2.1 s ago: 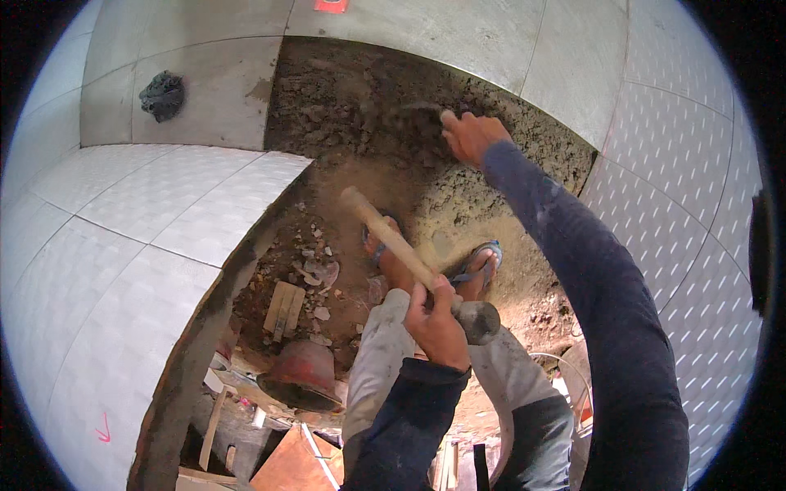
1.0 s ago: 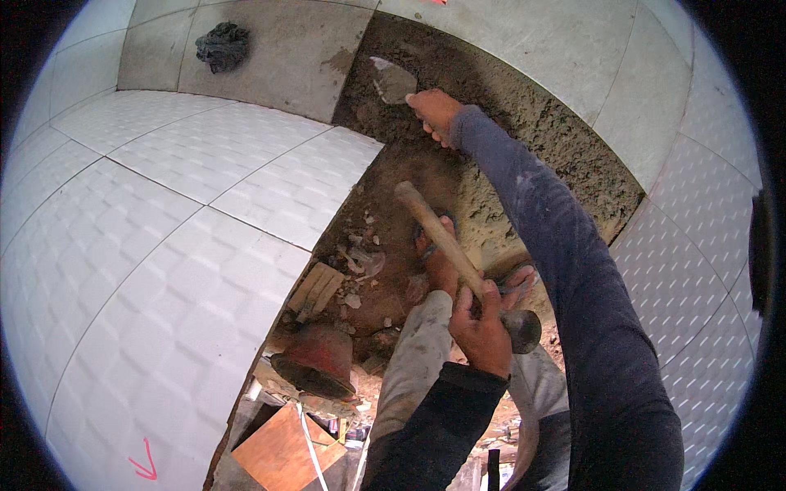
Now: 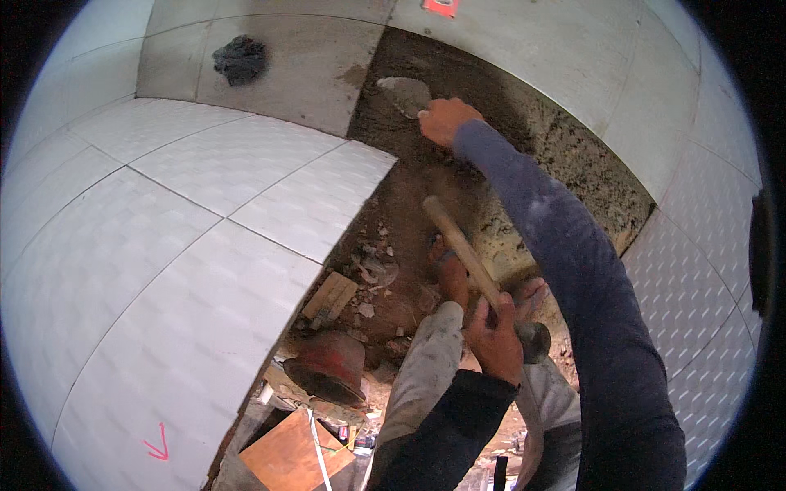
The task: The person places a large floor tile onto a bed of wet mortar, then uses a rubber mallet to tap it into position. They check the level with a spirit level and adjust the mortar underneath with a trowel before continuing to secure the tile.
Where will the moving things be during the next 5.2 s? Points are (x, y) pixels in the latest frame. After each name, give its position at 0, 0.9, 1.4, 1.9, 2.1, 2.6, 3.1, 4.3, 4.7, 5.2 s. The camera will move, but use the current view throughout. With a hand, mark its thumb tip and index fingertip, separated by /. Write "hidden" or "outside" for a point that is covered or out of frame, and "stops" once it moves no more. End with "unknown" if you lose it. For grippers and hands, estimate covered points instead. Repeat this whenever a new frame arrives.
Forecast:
metal pointed trowel: (408, 98) (545, 188) (555, 176) (609, 227) (606, 229) (615, 203) (532, 142) (586, 244) (572, 280) (557, 268)
rubber mallet with wooden handle: (486, 282) (481, 292) (448, 285) (452, 287) (447, 284) (460, 281) stops
left hand: (508, 293)/(507, 296) (509, 303)/(507, 303) (486, 301)/(483, 289) (504, 305)/(497, 292) (502, 304)/(495, 292) (521, 307)/(517, 296) (519, 300)/(515, 289) (527, 307)/(522, 297) (519, 304)/(511, 292) (520, 310)/(515, 299)
right hand: (424, 118)/(433, 116) (536, 211)/(543, 212) (548, 195)/(552, 203) (598, 241)/(594, 248) (603, 243)/(594, 251) (603, 213)/(588, 219) (530, 160)/(522, 169) (579, 266)/(573, 268) (562, 290)/(554, 297) (555, 280)/(540, 287)

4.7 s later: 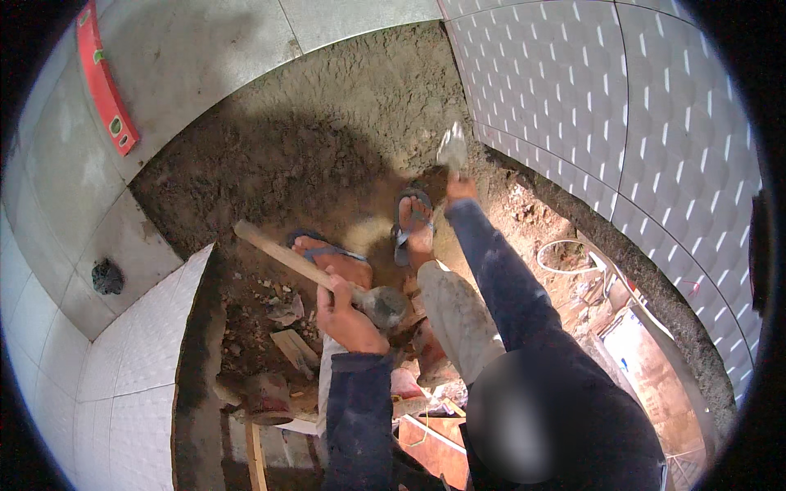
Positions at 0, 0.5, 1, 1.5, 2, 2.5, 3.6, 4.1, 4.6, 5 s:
metal pointed trowel: (453, 152) (419, 164) (347, 148) (328, 146) (254, 211) (334, 222) (332, 240) (496, 252) (411, 445) outside
rubber mallet with wooden handle: (319, 275) (323, 277) (327, 274) (342, 327) (353, 328) (361, 324) (327, 288) stops
red mortar bucket with yellow handle: (328, 399) (328, 399) (328, 399) (328, 399) (328, 399) (328, 399) (328, 399) (347, 413) outside (530, 458)
left hand: (334, 277)/(333, 266) (343, 278)/(342, 268) (335, 277)/(334, 265) (339, 337)/(342, 318) (353, 333)/(354, 318) (371, 326)/(373, 313) (413, 362)/(412, 354) (366, 405)/(367, 398) outside/(464, 486) (549, 439)/(551, 432)
right hand: (451, 170)/(456, 180) (426, 176)/(424, 191) (348, 186)/(354, 188) (331, 174)/(339, 190) (284, 232)/(298, 223) (356, 230)/(368, 221) (361, 245)/(346, 223) (550, 265)/(556, 256) (495, 459)/(517, 453) outside

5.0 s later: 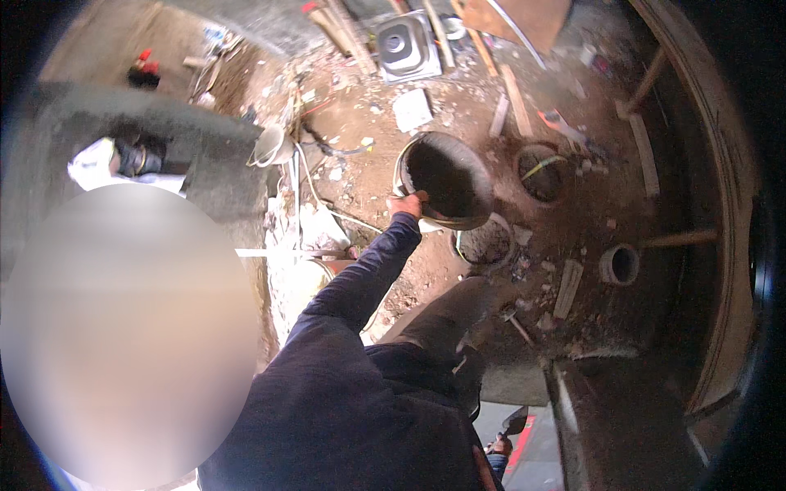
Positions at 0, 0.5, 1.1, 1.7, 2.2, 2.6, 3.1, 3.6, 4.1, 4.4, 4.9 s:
metal pointed trowel: (513, 425) (542, 380) (519, 226) (459, 78) (325, 69) (283, 111) (286, 135) (280, 136) (289, 140) (287, 138) (252, 134)
red mortar bucket with yellow handle: (443, 182) (327, 209) (321, 201) (300, 197) (293, 185) (298, 161) (304, 150) (302, 148) (289, 145) (271, 140) (240, 131)
left hand: (416, 194)/(411, 190) (311, 216)/(311, 215) (307, 218)/(309, 220) (286, 208)/(290, 210) (287, 182)/(288, 187) (295, 158)/(296, 162) (301, 143)/(301, 148) (302, 143)/(302, 147) (294, 141)/(294, 146) (279, 136)/(278, 140) (246, 123)/(245, 126)
right hand: (499, 429)/(495, 436) (545, 394)/(541, 403) (551, 276)/(559, 275) (464, 86)/(476, 82) (330, 66)/(334, 60) (285, 104)/(287, 99) (287, 133)/(289, 132) (283, 128)/(285, 128) (287, 128)/(289, 130) (287, 130)/(289, 131) (254, 120)/(253, 127)

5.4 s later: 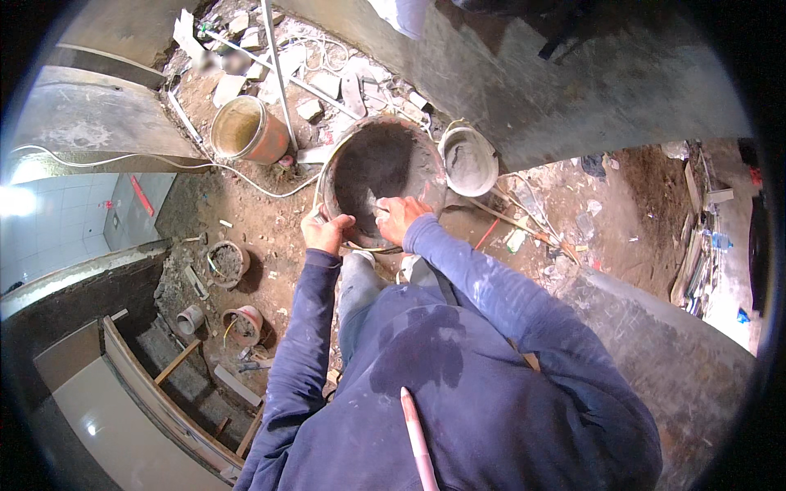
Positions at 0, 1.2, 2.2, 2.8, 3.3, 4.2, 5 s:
metal pointed trowel: (373, 204) (358, 202) (361, 182) (388, 192) (401, 169) (478, 176) (463, 172)
red mortar bucket with yellow handle: (383, 183) (376, 189) (386, 196) (369, 183) (365, 170) (384, 195) (390, 184)
left hand: (349, 218)/(341, 214) (322, 215)/(318, 204) (328, 201)/(327, 188) (320, 205)/(315, 198) (317, 198)/(312, 189) (359, 212)/(355, 207) (367, 205)/(360, 200)
right hand: (388, 221)/(388, 209) (387, 207)/(381, 198) (374, 202)/(378, 195) (413, 201)/(407, 186) (415, 209)/(418, 186) (477, 185)/(480, 186) (473, 192)/(477, 189)

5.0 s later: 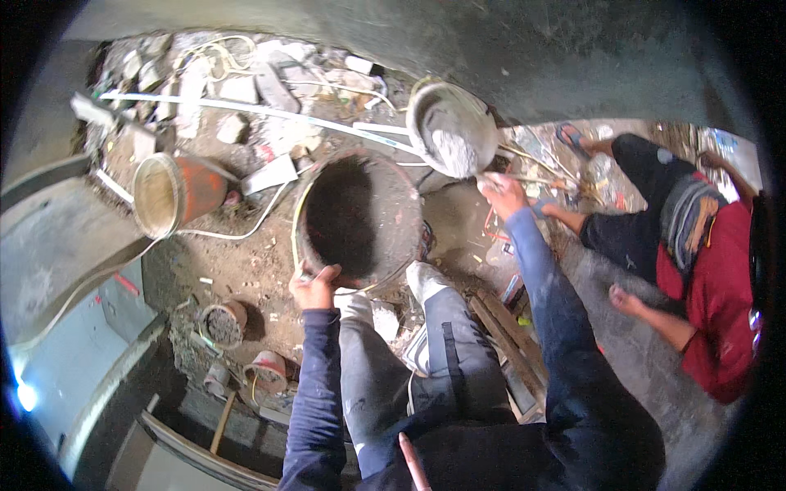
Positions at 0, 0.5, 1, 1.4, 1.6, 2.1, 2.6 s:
metal pointed trowel: (459, 157) (369, 217) (305, 305) (282, 312) (286, 297) (252, 322) (253, 311)
red mortar bucket with yellow handle: (359, 220) (330, 276) (257, 332) (233, 338) (236, 332) (207, 377) (216, 385)
left hand: (336, 265)/(325, 261) (302, 320)/(293, 313) (247, 368)/(238, 360) (231, 368)/(220, 356) (235, 363)/(223, 348) (212, 406)/(199, 399) (221, 412)/(204, 402)
right hand: (481, 185)/(484, 176) (384, 235)/(386, 222) (324, 319)/(324, 299) (305, 323)/(300, 305) (296, 310)/(300, 291) (273, 332)/(269, 313) (280, 322)/(276, 297)

